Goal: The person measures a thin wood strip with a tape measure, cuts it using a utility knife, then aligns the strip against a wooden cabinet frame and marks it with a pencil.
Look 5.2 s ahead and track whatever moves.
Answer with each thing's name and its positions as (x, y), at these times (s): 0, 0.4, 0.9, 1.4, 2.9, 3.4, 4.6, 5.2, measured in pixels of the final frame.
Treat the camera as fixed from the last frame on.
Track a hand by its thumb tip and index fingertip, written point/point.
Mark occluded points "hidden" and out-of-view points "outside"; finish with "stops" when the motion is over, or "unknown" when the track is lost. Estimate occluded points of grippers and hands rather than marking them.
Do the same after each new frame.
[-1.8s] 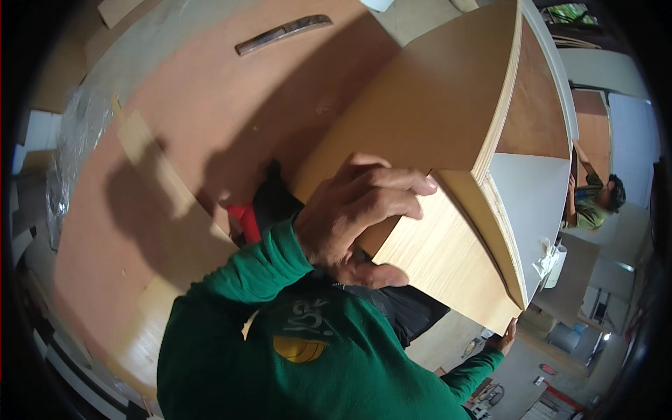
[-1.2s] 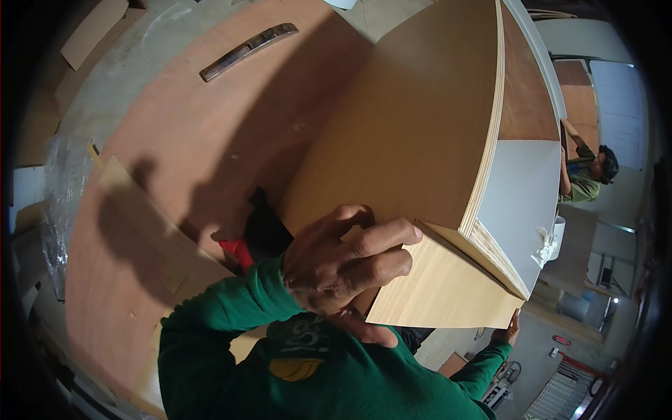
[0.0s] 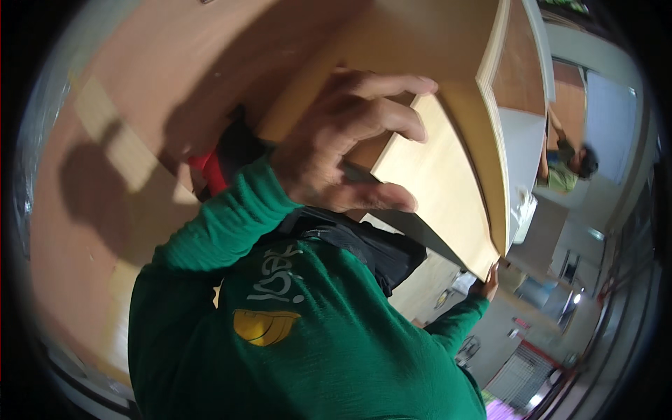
thin light wood veneer strip: (446, 194) (418, 179) (438, 190) (443, 168) (522, 292) (546, 249) (554, 150) (490, 217)
left hand: (405, 210)/(417, 128) (404, 199)/(417, 117) (393, 177)/(392, 99) (418, 197)/(410, 114) (593, 357)/(628, 285) (632, 263)/(632, 234) (619, 142)/(597, 126) (524, 230)/(518, 195)
right hand: (497, 267)/(491, 259) (489, 263)/(488, 260) (470, 257)/(480, 248) (485, 252)/(482, 244) (597, 291)/(601, 283) (548, 314)/(550, 303) (468, 278)/(469, 275) (501, 299)/(499, 278)

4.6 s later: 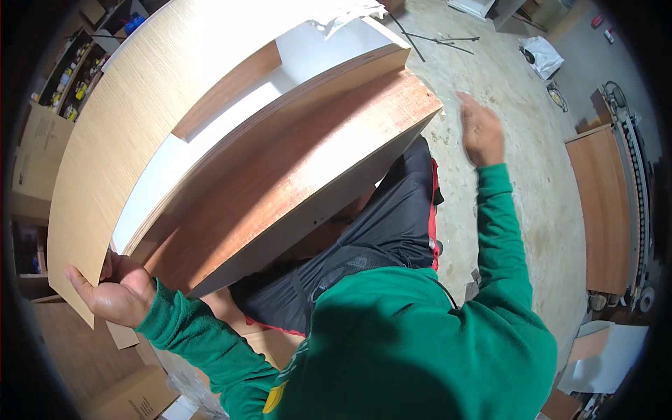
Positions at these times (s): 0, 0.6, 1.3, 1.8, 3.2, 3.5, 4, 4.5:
thin light wood veneer strip: (163, 68) (223, 182) (240, 214) (290, 241) (263, 203) (263, 193) (271, 189) (273, 167)
left hand: (67, 269)/(74, 252) (136, 274)/(136, 252) (177, 328)/(150, 308) (213, 361)/(199, 358) (173, 315)/(164, 316) (173, 312)/(165, 312) (177, 311)/(167, 310) (173, 312)/(157, 302)
right hand: (455, 115)/(457, 107) (508, 65)/(467, 56) (452, 74)/(456, 62) (500, 52)/(491, 52) (505, 72)/(507, 48) (504, 63)/(508, 44) (489, 64)/(489, 51) (480, 52)/(475, 48)

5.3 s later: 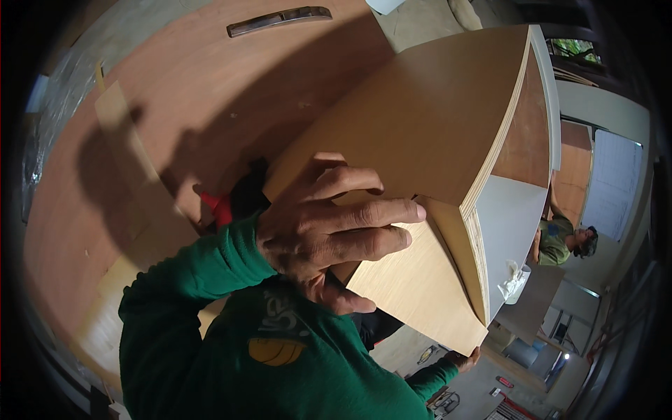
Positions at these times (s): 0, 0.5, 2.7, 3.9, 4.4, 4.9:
thin light wood veneer strip: (436, 296) (434, 305) (442, 290) (421, 297) (429, 290) (419, 267)
left hand: (373, 310)/(401, 238) (381, 323)/(414, 238) (380, 312)/(384, 195) (391, 309)/(426, 208) (385, 304)/(410, 208) (376, 320)/(389, 243)
right hand: (479, 349)/(478, 340) (488, 360)/(488, 351) (473, 344)/(470, 340) (466, 343)/(461, 343) (473, 343)/(470, 349) (385, 319)/(431, 292)

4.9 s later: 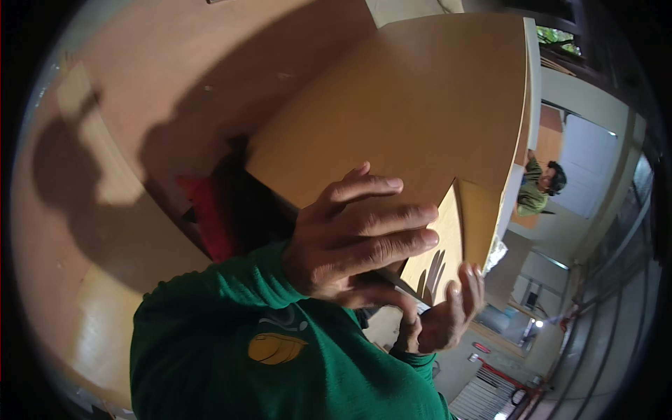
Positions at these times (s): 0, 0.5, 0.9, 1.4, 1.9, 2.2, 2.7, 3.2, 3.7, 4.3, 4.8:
thin light wood veneer strip: (443, 257) (462, 225) (474, 233) (443, 215) (468, 315) (457, 311) (435, 292) (445, 297) (441, 294) (426, 283) (401, 268)
left hand: (407, 315)/(423, 237) (453, 243)/(420, 127) (451, 237)/(430, 160) (424, 293)/(420, 215) (460, 186)/(456, 159) (409, 268)/(424, 211) (406, 266)/(426, 196) (410, 325)/(447, 302) (416, 310)/(444, 292) (413, 303)/(440, 299) (414, 311)/(439, 300)
right hand: (406, 309)/(450, 279) (435, 287)/(463, 248) (464, 310)/(484, 255) (429, 274)/(448, 197) (363, 311)/(448, 218) (378, 303)/(432, 272) (413, 312)/(448, 297) (423, 318)/(451, 302) (450, 315)/(442, 311) (458, 316)/(453, 313) (449, 312)/(442, 307)

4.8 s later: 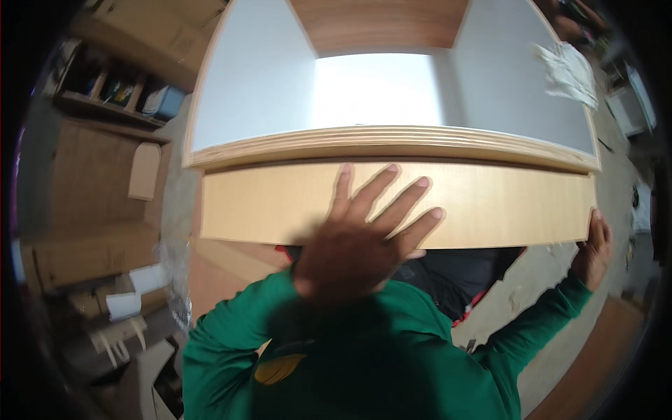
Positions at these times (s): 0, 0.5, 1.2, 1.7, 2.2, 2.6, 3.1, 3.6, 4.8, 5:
thin light wood veneer strip: (404, 205) (403, 208) (417, 204) (459, 202) (470, 201) (460, 199) (437, 197) (496, 204) (339, 191) (322, 189)
left hand: (402, 253)/(431, 218) (329, 260)/(298, 177) (333, 240)/(311, 180) (367, 251)/(354, 180) (395, 245)/(417, 176) (410, 240)/(434, 176) (445, 239)/(475, 196) (457, 237)/(486, 191) (266, 243)/(248, 198) (244, 235)/(232, 204)
right hand: (600, 213)/(591, 211) (598, 241)/(607, 226) (595, 212)/(590, 215) (589, 204)/(582, 203) (575, 176)/(579, 191) (575, 175)/(585, 178) (580, 184)/(602, 188) (496, 239)/(537, 184) (518, 233)/(514, 175) (500, 228)/(509, 170)

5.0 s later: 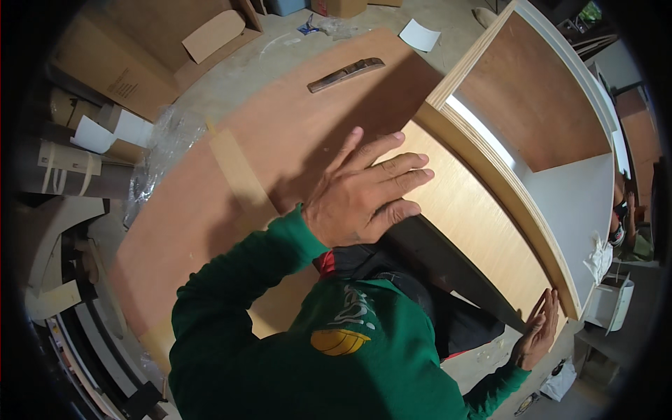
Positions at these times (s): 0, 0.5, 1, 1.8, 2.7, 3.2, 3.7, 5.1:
thin light wood veneer strip: (488, 226) (435, 190) (416, 170) (508, 270) (555, 322) (557, 320) (551, 315) (518, 299)
left hand: (412, 207)/(427, 175) (402, 203)/(380, 120) (415, 189)/(410, 129) (366, 156)/(374, 138) (532, 346)/(557, 333) (531, 345)/(558, 331) (532, 351)/(559, 324) (539, 294)/(534, 265)
right hand: (544, 314)/(552, 288) (383, 240)/(427, 148) (383, 244)/(432, 151) (482, 294)/(511, 243) (539, 416)/(552, 413) unknown

